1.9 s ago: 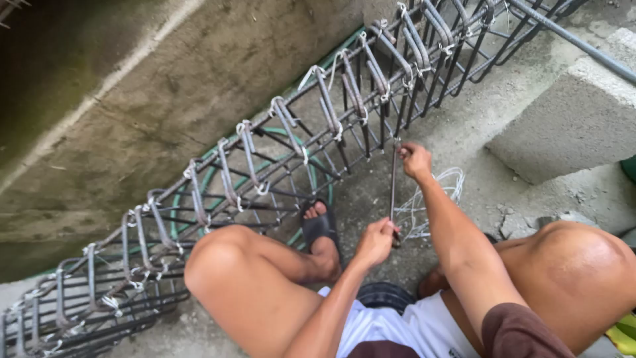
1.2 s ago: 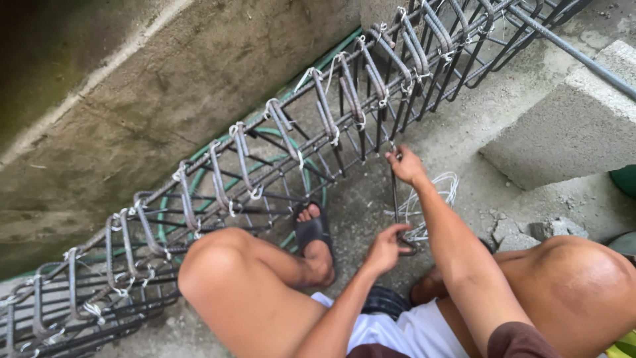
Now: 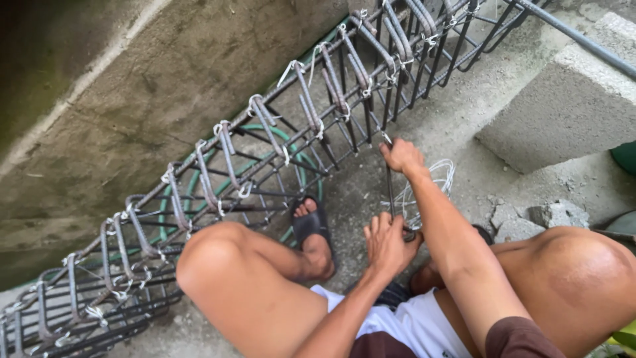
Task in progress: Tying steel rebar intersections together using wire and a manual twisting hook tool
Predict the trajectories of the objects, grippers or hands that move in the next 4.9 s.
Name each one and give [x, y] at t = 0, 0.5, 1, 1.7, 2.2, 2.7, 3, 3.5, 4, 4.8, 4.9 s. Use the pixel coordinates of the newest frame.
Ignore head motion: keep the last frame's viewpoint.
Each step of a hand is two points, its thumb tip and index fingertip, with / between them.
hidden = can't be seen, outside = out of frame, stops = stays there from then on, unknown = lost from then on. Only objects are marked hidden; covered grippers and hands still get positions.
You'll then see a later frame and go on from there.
left hand: [420, 235]/[404, 231] [397, 236]/[380, 219] [386, 241]/[389, 222] [384, 228]/[383, 222] [381, 226]/[379, 221] [396, 232]/[393, 223] [396, 236]/[398, 224] [395, 240]/[400, 222] [398, 242]/[399, 200] [408, 235]/[402, 226] [404, 233]/[399, 223]
right hand: [383, 146]/[392, 151] [387, 141]/[398, 147] [394, 144]/[377, 150] [403, 133]/[383, 138] [408, 136]/[400, 136] [395, 132]/[396, 134] [401, 131]/[396, 137] [391, 134]/[385, 143] [386, 142]/[386, 142] [380, 140]/[379, 138] [381, 141]/[379, 138]

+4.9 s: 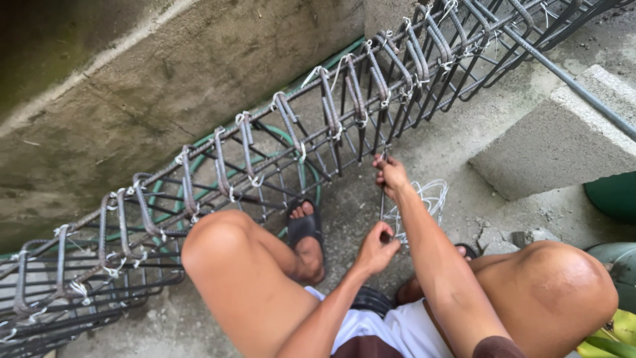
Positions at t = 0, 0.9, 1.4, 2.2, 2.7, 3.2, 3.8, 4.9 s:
steel twisting hook tool: [383, 199] [382, 200] [381, 204] [377, 206] [375, 202] [372, 193] stops
left hand: [397, 245]/[393, 236] [386, 241]/[385, 238] [373, 230]/[374, 231] [359, 239]/[363, 209] [380, 242]/[373, 221] [386, 226]/[368, 204] [370, 223]/[357, 213] [357, 220]/[357, 218]
right hand: [378, 158]/[377, 155] [382, 157]/[375, 157] [385, 154]/[379, 159] [385, 157]/[386, 163] [387, 156]/[385, 164] [383, 155]/[390, 165] [384, 159]/[396, 162] [387, 162]/[394, 159]

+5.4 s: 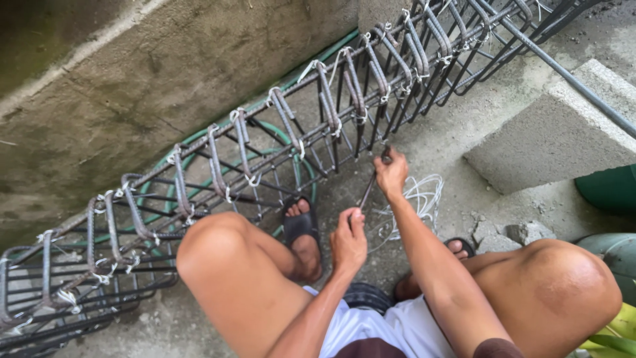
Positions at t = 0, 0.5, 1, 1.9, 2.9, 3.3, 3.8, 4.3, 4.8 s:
left hand: [356, 215]/[356, 211] [351, 212]/[357, 214] [340, 207]/[358, 212] [367, 209]/[370, 210] [357, 207]/[356, 204] [366, 206]/[356, 198] [339, 200]/[348, 203] [360, 203]/[353, 196] [343, 201]/[354, 207]
right hand: [377, 158]/[383, 153] [377, 158]/[386, 144] [381, 160]/[386, 143] [391, 150]/[403, 145] [386, 154]/[393, 141] [385, 155]/[394, 142] [386, 154]/[396, 141] [388, 154]/[397, 150] [386, 152]/[397, 144]

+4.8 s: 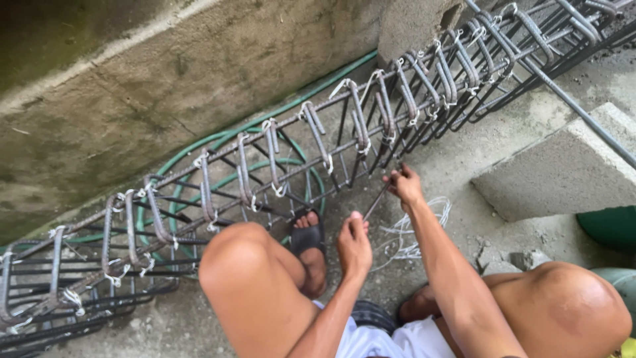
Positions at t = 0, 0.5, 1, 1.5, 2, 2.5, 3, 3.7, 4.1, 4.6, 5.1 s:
steel twisting hook tool: [376, 203] [383, 206] [385, 206] [385, 204] [396, 215] [390, 210] [389, 210] [388, 207] [390, 204] [395, 201] [397, 205]
left hand: [355, 215]/[363, 222] [368, 227]/[372, 231] [357, 223]/[372, 228] [392, 258]/[384, 242] [397, 257]/[392, 255] [380, 254]/[381, 250] [389, 270]/[386, 259] [397, 270]/[397, 256] [403, 268]/[401, 251] [411, 253]/[407, 236] [417, 238]/[409, 224]
right hand: [394, 170]/[403, 164] [396, 172]/[406, 163] [397, 169]/[406, 160] [393, 173]/[404, 159] [397, 168]/[409, 169] [407, 163]/[404, 164] [412, 162]/[406, 164] [399, 168]/[404, 161] [401, 164]/[405, 159] stops

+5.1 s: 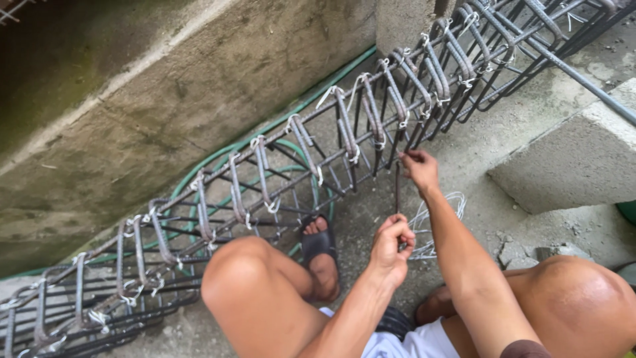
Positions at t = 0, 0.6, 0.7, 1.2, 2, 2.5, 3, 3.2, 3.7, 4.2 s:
steel twisting hook tool: [397, 199] [394, 198] [395, 198] [396, 204] [402, 229] [406, 230] [436, 215] [418, 166] [486, 192] [460, 140]
short folded tie wire: hidden hidden hidden hidden hidden hidden [446, 227] [450, 176] [463, 192] hidden
left hand: [414, 235]/[406, 221] [411, 223]/[404, 215] [407, 223]/[409, 222] [415, 242]/[402, 235] [357, 245]/[332, 259] [349, 245]/[335, 247] [365, 250]/[358, 254] [373, 221]/[369, 171] [415, 217]/[423, 220] [427, 199]/[433, 224]
right hand: [397, 154]/[407, 153] [397, 171]/[391, 168] [400, 171]/[396, 168] [396, 168]/[395, 162] [409, 243]/[404, 237] [408, 242]/[410, 242] [451, 211]/[451, 208] [443, 190]/[462, 189] [471, 131]/[448, 170] [451, 128]/[459, 173]

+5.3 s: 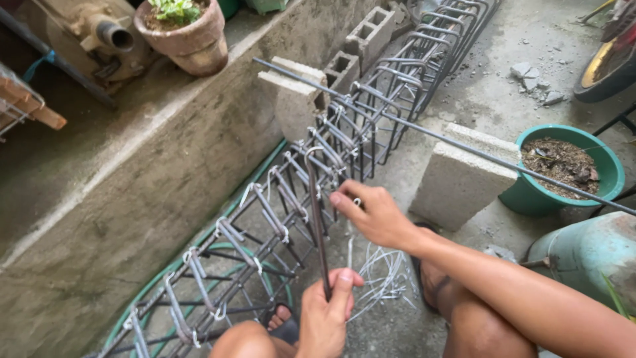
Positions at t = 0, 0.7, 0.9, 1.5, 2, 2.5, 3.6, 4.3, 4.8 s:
steel twisting hook tool: [319, 229] [311, 240] [324, 231] [223, 203] [273, 202] [268, 217] [322, 234] [325, 231] [314, 229]
short folded tie wire: [353, 224] [345, 224] [389, 150] [384, 202] [362, 205] [351, 199] [352, 201] hidden hidden
left hand: [346, 277]/[361, 287] [340, 265]/[353, 285] [327, 269]/[339, 272] [240, 239]/[236, 211] [289, 252]/[282, 226] [277, 263]/[273, 239] [312, 281]/[310, 264] [310, 282]/[311, 263] [300, 277]/[300, 258]
right hand: [335, 198]/[333, 203] [343, 212]/[332, 235] [386, 157]/[375, 176] [396, 200]/[397, 202] [364, 212]/[365, 210] [351, 205]/[345, 200] [355, 206]/[354, 205] [360, 205]/[361, 207] [356, 200]/[357, 197]

